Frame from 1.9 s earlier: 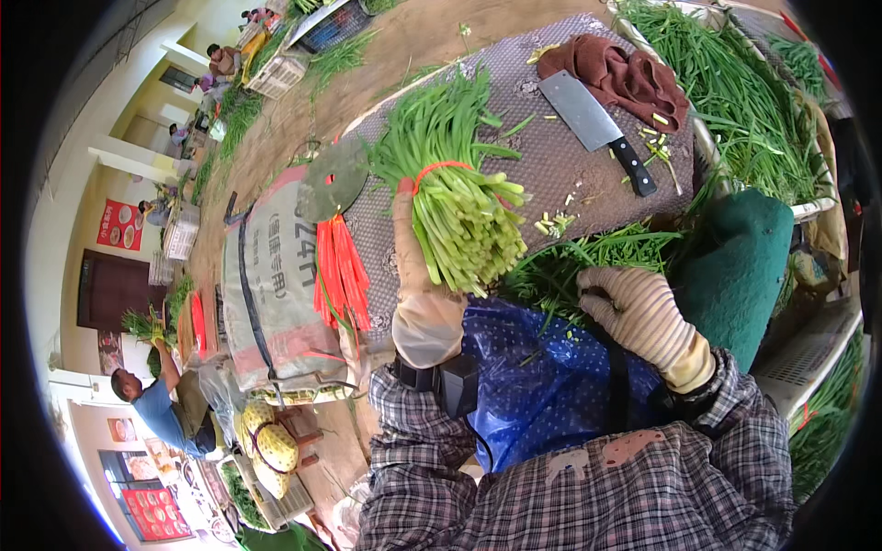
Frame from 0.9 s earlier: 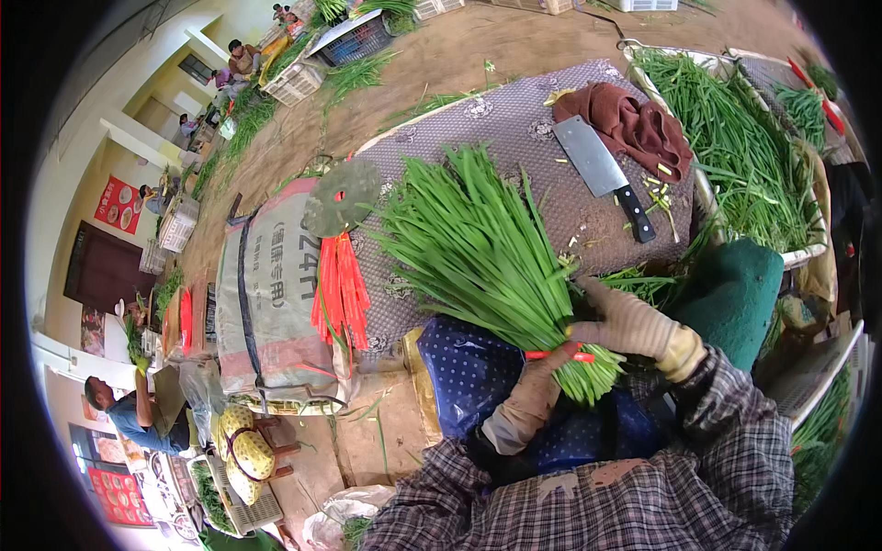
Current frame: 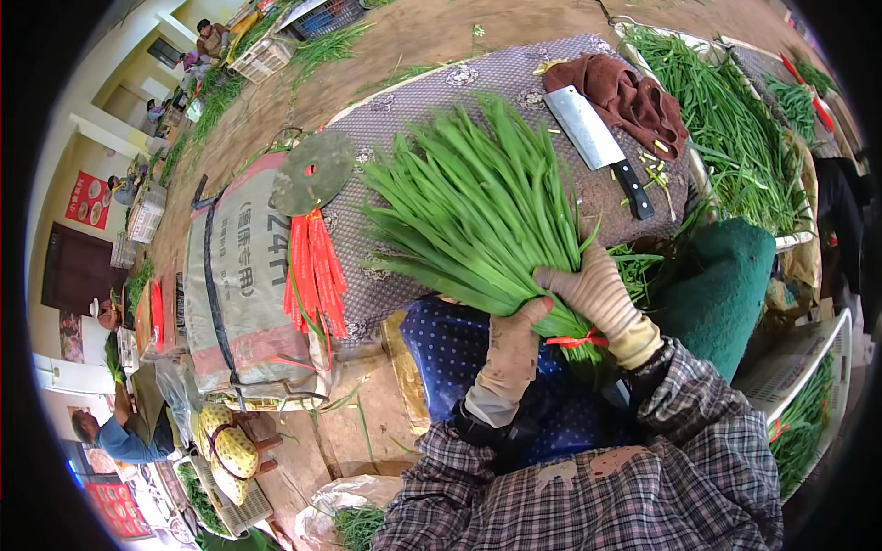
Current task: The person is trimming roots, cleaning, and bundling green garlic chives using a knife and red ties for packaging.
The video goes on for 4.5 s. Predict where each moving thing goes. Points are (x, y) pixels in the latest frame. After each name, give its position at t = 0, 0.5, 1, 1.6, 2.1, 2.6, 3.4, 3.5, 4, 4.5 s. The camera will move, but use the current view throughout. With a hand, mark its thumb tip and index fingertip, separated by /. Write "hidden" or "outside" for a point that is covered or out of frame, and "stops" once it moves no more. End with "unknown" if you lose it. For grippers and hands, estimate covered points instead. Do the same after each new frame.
garlic chive bundle with red tie: (503, 241) (518, 230) (546, 225) (593, 280) hidden (789, 420) (798, 423) (820, 395) hidden hidden
left hand: (543, 301)/(530, 271) (545, 295)/(536, 265) (549, 269)/(546, 267) (530, 281)/(522, 267) (797, 260)/(776, 213) (685, 180)/(682, 185) (708, 224)/(691, 211) (653, 206)/(632, 194) (629, 228)/(628, 195) (605, 211)/(594, 168)
right hand: (544, 271)/(567, 219) (557, 265)/(561, 236) (559, 340)/(587, 271) (531, 335)/(527, 295) (845, 395)/(853, 363) (763, 444)/(758, 446) (767, 438)/(768, 446) (779, 377)/(787, 369) (728, 132)/(742, 123) (680, 91)/(713, 92)

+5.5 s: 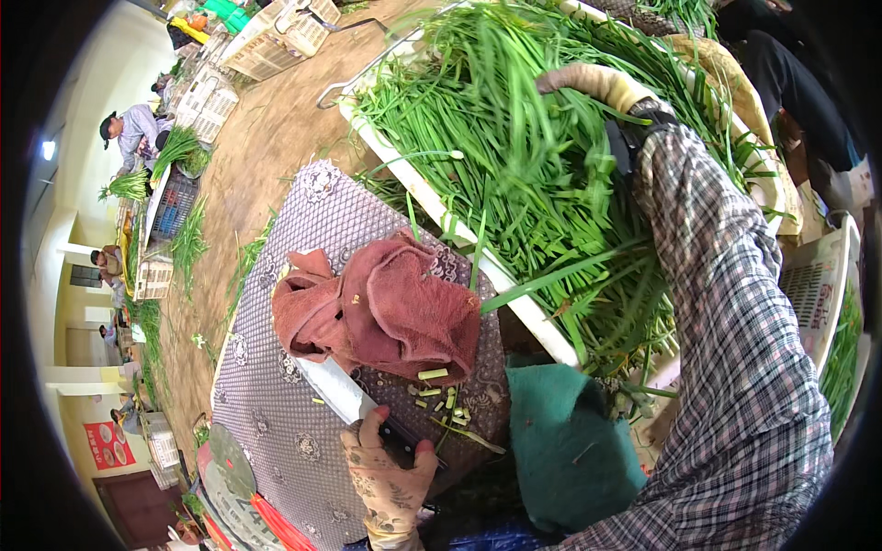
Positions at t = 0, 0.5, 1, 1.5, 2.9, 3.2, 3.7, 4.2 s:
untied bunch of garlic chives: (517, 96) (549, 77) (457, 254) (299, 485) (317, 430) (312, 426) (308, 414) (304, 464)
left hand: (421, 448)/(380, 412) (417, 462)/(363, 412) (389, 364)/(409, 317) (342, 495)/(344, 473) (333, 484)/(257, 457) (328, 489)/(259, 455) (314, 476)/(251, 447) (326, 504)/(258, 475)
right hand: (546, 89)/(534, 88) (590, 126)/(568, 124) (538, 267)/(499, 243) (355, 473)/(260, 453) (454, 383)/(460, 363) (477, 297)/(477, 262) (462, 282)/(464, 255) (431, 508)/(435, 465)

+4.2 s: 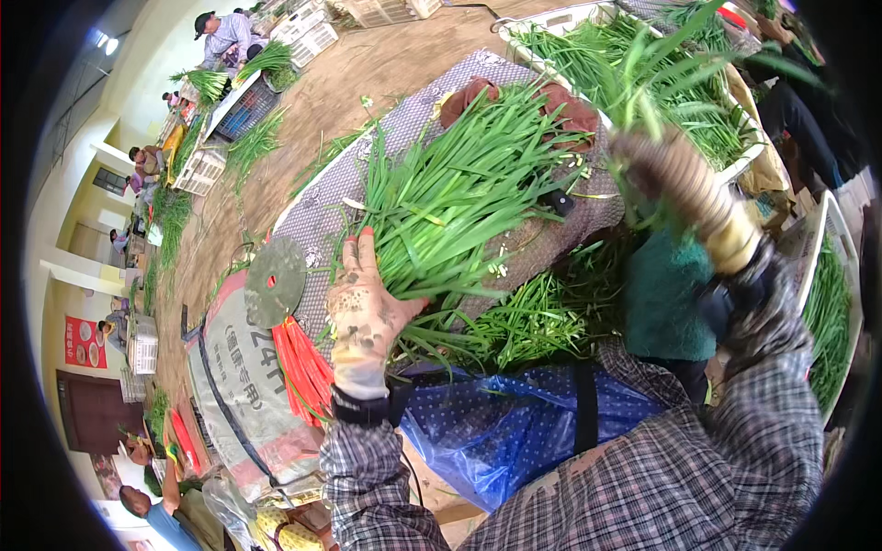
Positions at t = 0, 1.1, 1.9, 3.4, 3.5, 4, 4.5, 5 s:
untied bunch of garlic chives: (448, 200) (445, 242) (445, 242) (478, 208) (481, 209) (363, 242) (280, 168) (244, 195)
left hand: (410, 300)/(358, 230) (435, 367)/(440, 352) (443, 413)/(429, 359) (494, 249)/(453, 185) (500, 258)/(452, 188) (361, 175)/(341, 136) (334, 231)/(317, 194) (324, 204)/(289, 165)
right hand: (626, 147)/(616, 144) (407, 365)/(392, 350) (523, 300)/(462, 274) (483, 193)/(467, 183) (488, 194)/(471, 181) (281, 122)/(262, 119) (283, 231)/(277, 186) (310, 193)/(307, 161)

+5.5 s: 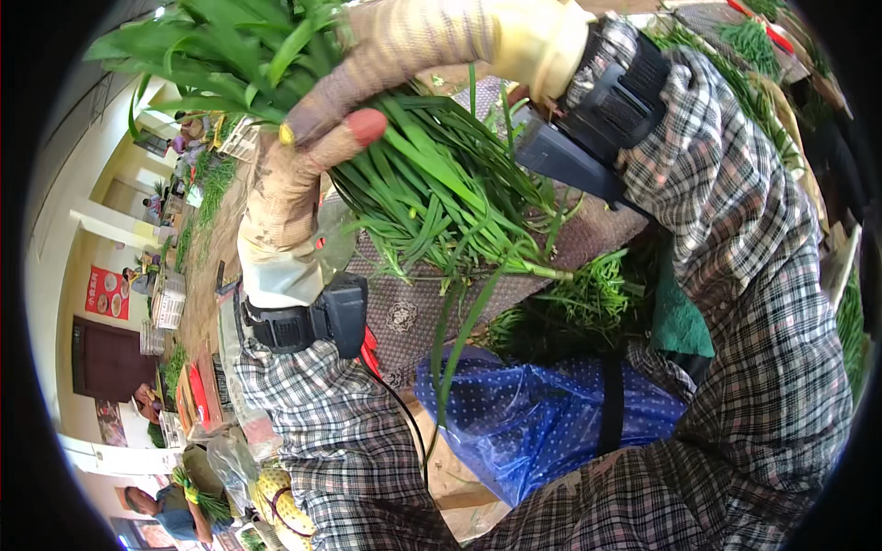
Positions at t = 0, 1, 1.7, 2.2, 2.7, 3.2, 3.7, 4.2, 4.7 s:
untied bunch of garlic chives: (365, 124) (333, 202) (324, 209) (332, 218) (367, 190) (335, 219) (352, 219) (379, 196) (340, 259)
left hand: (373, 122)/(371, 91) (237, 140)/(241, 134) (213, 180)/(229, 173) (227, 162)/(244, 163) (259, 126)/(275, 126) (231, 173)/(235, 168) (228, 161)/(242, 158) (249, 163)/(259, 151) (199, 246)/(203, 232)
right hand: (345, 114)/(325, 18) (544, 244)/(541, 227) (539, 329)/(530, 271) (568, 341)/(569, 330) (501, 211)/(498, 243) (599, 357)/(583, 326) (569, 315)/(567, 296) (487, 245)/(472, 268) (576, 339)/(575, 290)

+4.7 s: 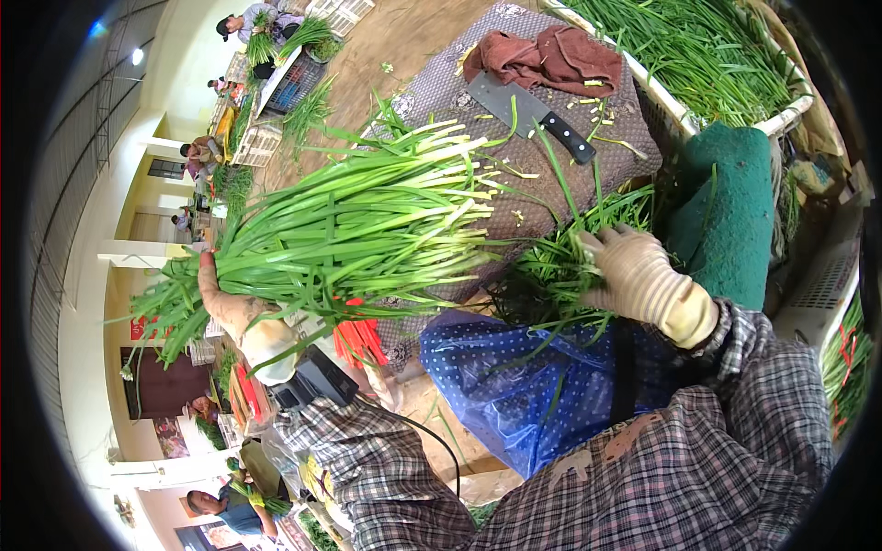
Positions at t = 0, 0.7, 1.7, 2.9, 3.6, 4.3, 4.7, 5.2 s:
untied bunch of garlic chives: (331, 241) (340, 254) (363, 271) (376, 331) (360, 342) (382, 312) (382, 340) (387, 344)
left hand: (207, 255)/(210, 242) (207, 292)/(214, 281) (212, 321)/(220, 306) (241, 387)/(243, 375) (232, 387)/(234, 376) (238, 357)/(243, 346) (248, 403)/(249, 386) (253, 401)/(256, 388)
right hand: (575, 294)/(572, 242) (563, 298)/(565, 288) (484, 201)/(479, 172) (522, 243)/(528, 226) (497, 383)/(470, 334) (505, 295)/(512, 280) (488, 349)/(459, 325) (568, 313)/(572, 299)

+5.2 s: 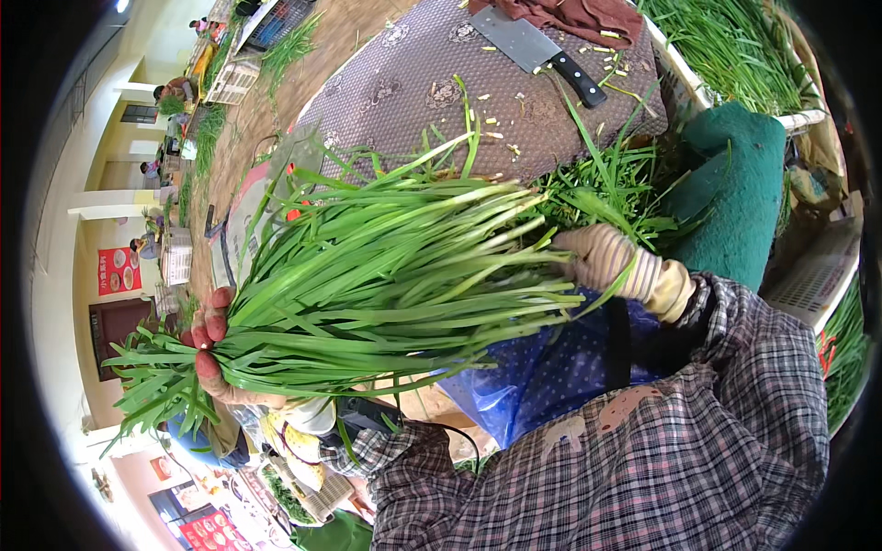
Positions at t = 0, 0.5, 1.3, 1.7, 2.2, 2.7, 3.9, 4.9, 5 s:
untied bunch of garlic chives: (351, 289) (346, 314) (365, 358) (369, 390) (374, 416) (381, 331) (373, 221) stops
left hand: (200, 359)/(203, 343) (214, 392)/(213, 375) (228, 461)/(213, 433) (267, 517)/(214, 485) (235, 542)/(218, 537) (197, 314)/(205, 305) (292, 251)/(297, 244) (263, 243)/(272, 231) (271, 247)/(282, 231)
right hand: (553, 267)/(557, 253) (458, 253)/(474, 234) (486, 260)/(490, 247) (565, 209)/(553, 146) (597, 254)/(574, 224) (552, 278)/(505, 296) (621, 278)/(609, 235) (544, 185)/(524, 134) (628, 149)/(598, 116)

